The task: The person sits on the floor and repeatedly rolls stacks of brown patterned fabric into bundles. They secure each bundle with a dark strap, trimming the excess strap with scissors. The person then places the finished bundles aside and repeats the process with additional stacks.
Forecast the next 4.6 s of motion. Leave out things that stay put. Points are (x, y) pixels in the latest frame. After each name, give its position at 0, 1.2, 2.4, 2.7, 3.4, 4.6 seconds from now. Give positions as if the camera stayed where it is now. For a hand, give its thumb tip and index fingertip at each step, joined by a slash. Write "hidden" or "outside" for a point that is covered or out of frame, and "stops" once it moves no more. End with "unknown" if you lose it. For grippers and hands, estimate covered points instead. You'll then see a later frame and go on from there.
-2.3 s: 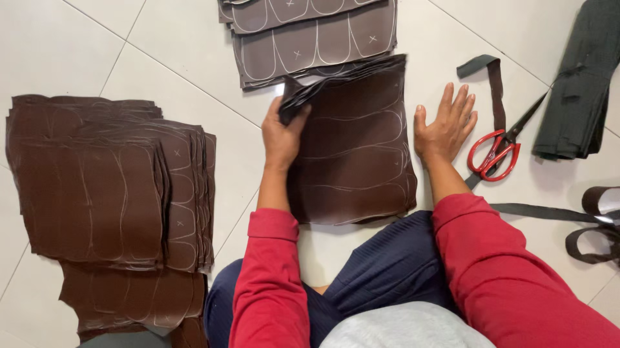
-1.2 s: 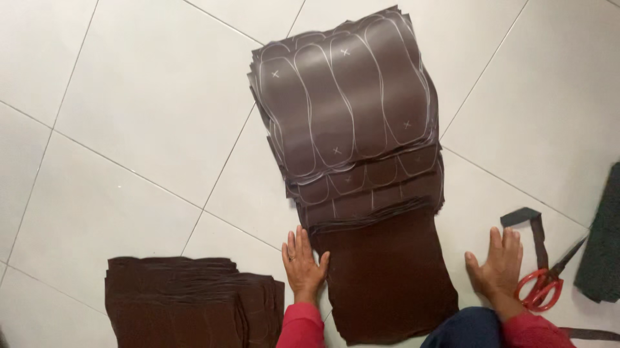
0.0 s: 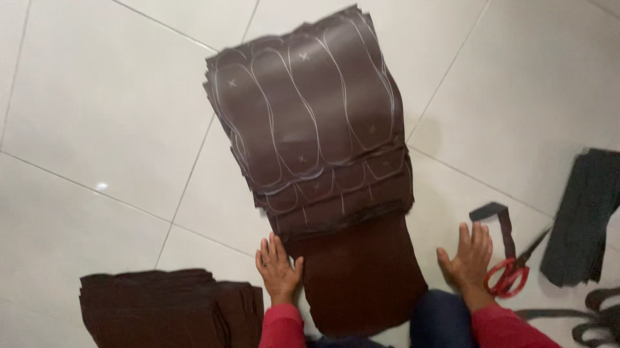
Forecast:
stack of brown patterned fabric with grey backing: (356, 271) (356, 271) (349, 254) (349, 241) (351, 240) (348, 260)
left hand: (302, 252)/(275, 231) (318, 296)/(306, 287) (332, 288)/(316, 279) (318, 269)/(290, 263) (322, 271)/(294, 261) (353, 305)/(364, 293)
right hand: (434, 245)/(463, 218) (391, 270)/(402, 260) (396, 261)/(405, 246) (392, 259)/(418, 233) (394, 254)/(412, 229) (370, 282)/(370, 271)

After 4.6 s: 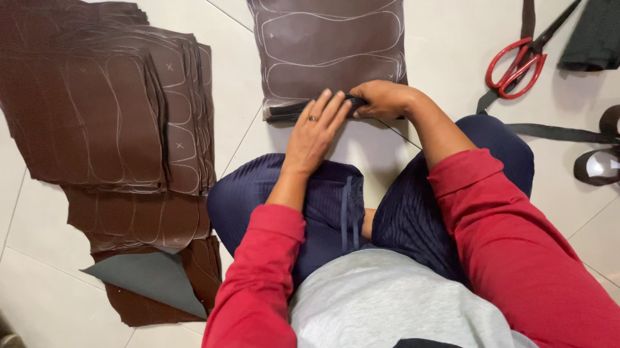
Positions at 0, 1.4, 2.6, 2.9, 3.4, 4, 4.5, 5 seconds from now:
stack of brown patterned fabric with grey backing: (332, 53) (335, 56) (337, 69) (336, 58) (332, 33) (337, 46) (337, 58) (335, 54)
left hand: (330, 125)/(345, 100) (298, 99)/(292, 105) (326, 104)/(321, 99) (328, 118)/(325, 102) (329, 113)/(322, 92) (337, 118)/(317, 103) (342, 121)/(321, 109) (326, 106)/(309, 93)
right hand: (354, 117)/(356, 108) (346, 118)/(340, 95) (348, 110)/(348, 99) (346, 110)/(344, 93) (348, 108)/(339, 83) (352, 116)/(350, 95) (350, 118)/(347, 108) (350, 111)/(340, 92)

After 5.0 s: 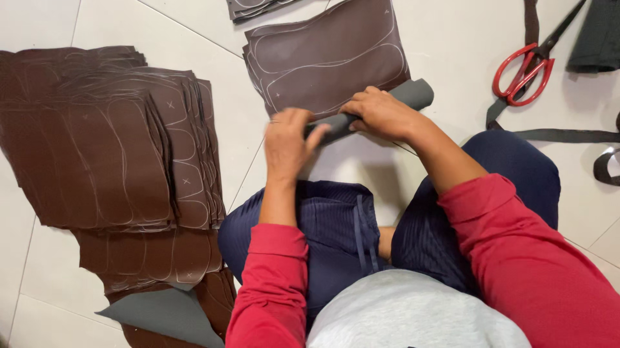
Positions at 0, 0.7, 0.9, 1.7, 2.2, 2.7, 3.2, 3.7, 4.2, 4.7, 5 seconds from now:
stack of brown patterned fabric with grey backing: (334, 75) (337, 88) (332, 88) (327, 83) (329, 72) (318, 57) (302, 36) (321, 97) (348, 117) (353, 101) (338, 98)
long dark strap: (552, 135) (552, 135) (552, 135) (552, 135) (552, 135) (552, 135) (552, 135) (552, 135) (552, 135) (565, 133) (531, 126)
left hand: (329, 128)/(311, 117) (344, 150)/(309, 135) (334, 145)/(292, 135) (332, 141)/(320, 113) (318, 120)/(309, 93) (329, 101)/(289, 53) (315, 69)/(274, 41) (334, 96)/(334, 89) (351, 119)/(361, 113) (354, 106)/(363, 104) (337, 111)/(356, 98)
right hand: (353, 130)/(342, 112) (354, 138)/(347, 127) (349, 142)/(339, 126) (344, 111)/(326, 105) (337, 112)/(317, 84) (320, 83)/(299, 42) (301, 29)/(282, 7) (327, 113)/(339, 98) (406, 56)/(399, 66) (441, 38)/(441, 30) (361, 105)/(352, 94)

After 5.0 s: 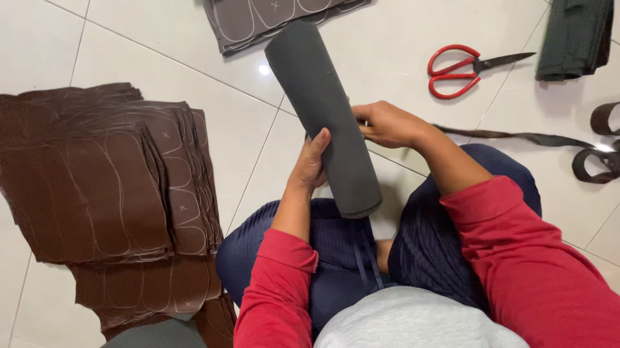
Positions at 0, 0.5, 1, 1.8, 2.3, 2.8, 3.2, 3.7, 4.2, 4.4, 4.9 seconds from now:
stack of brown patterned fabric with grey backing: (325, 120) (356, 122) (371, 135) (365, 156) (363, 155) (340, 137) (337, 136) (337, 132) (336, 131) (333, 132) (329, 127)
red-handled scissors: (471, 68) (471, 68) (471, 68) (471, 68) (467, 68) (374, 179) (364, 152) (371, 153) (368, 129) (395, 107) (437, 86)
long dark strap: (509, 135) (510, 152) (511, 152) (536, 143) (527, 143) (499, 143) (499, 144) (497, 144) (500, 138) stops
left hand: (326, 132)/(343, 119) (364, 149)/(330, 96) (368, 146)/(352, 114) (365, 137)/(351, 151) (370, 140)/(347, 137) (357, 132)/(326, 118) (357, 135)/(324, 117) (356, 135)/(322, 113) (357, 135)/(322, 112) (355, 135)/(320, 112) (352, 130)/(304, 99)
right hand: (348, 126)/(339, 116) (378, 142)/(377, 146) (361, 112)/(360, 126) (448, 70)/(465, 84) (455, 66)/(464, 77) (392, 181)/(377, 193) (386, 144)/(358, 172) (392, 142)/(364, 173) (392, 122)/(388, 153) (410, 104)/(408, 137) (410, 96)/(427, 87)

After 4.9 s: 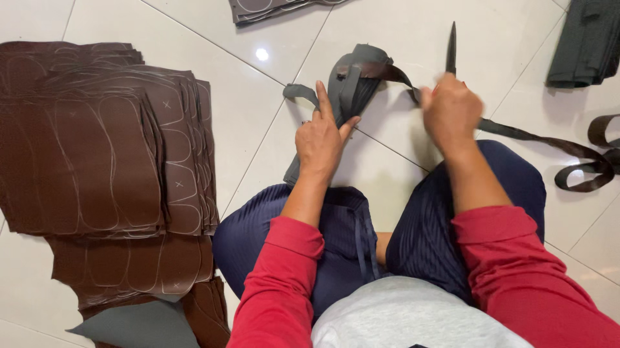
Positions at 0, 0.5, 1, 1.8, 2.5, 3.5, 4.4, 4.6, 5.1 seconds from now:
stack of brown patterned fabric with grey backing: (337, 114) (339, 114) (344, 110) (342, 110) (343, 115) (348, 111) (355, 113) stops
short cut piece of dark strap: (329, 102) (330, 105) (331, 106) (328, 103) (343, 107) (340, 107) (349, 116) stops
left hand: (360, 120)/(314, 83) (361, 122)/(319, 84) (348, 127)/(321, 83) (344, 132)/(306, 79) (331, 122)/(339, 84) (335, 122)/(339, 78) (356, 131)/(313, 73) (356, 131)/(315, 73) (358, 130)/(340, 86)
right hand: (420, 90)/(437, 84) (423, 70)/(451, 44) (344, 104)/(348, 95) (334, 104)/(336, 96) (348, 117)/(345, 109) (350, 122)/(346, 115) (361, 113)/(374, 112) (360, 113)/(363, 116) (362, 117)/(363, 128)

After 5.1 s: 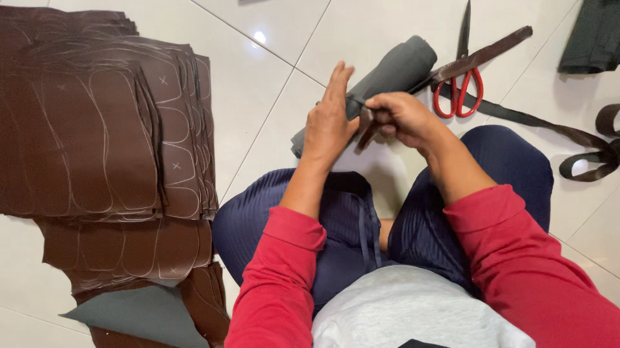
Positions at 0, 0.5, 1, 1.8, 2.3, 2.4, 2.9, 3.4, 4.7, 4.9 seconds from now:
left hand: (364, 114)/(348, 65) (357, 91)/(348, 93) (331, 83)/(317, 95) (353, 105)/(347, 80) (353, 97)/(348, 89) (352, 97)/(348, 89) (350, 95)/(348, 90) (348, 97)/(346, 90) (356, 100)/(350, 94) (355, 98)/(350, 94)
right hand: (370, 100)/(370, 112) (378, 104)/(369, 104) (372, 113)/(377, 109) (357, 95)/(350, 101) (358, 91)/(349, 96) (357, 95)/(348, 94) (388, 105)/(370, 95) (372, 112)/(364, 106) (360, 88)/(370, 82) (361, 91)/(361, 87)

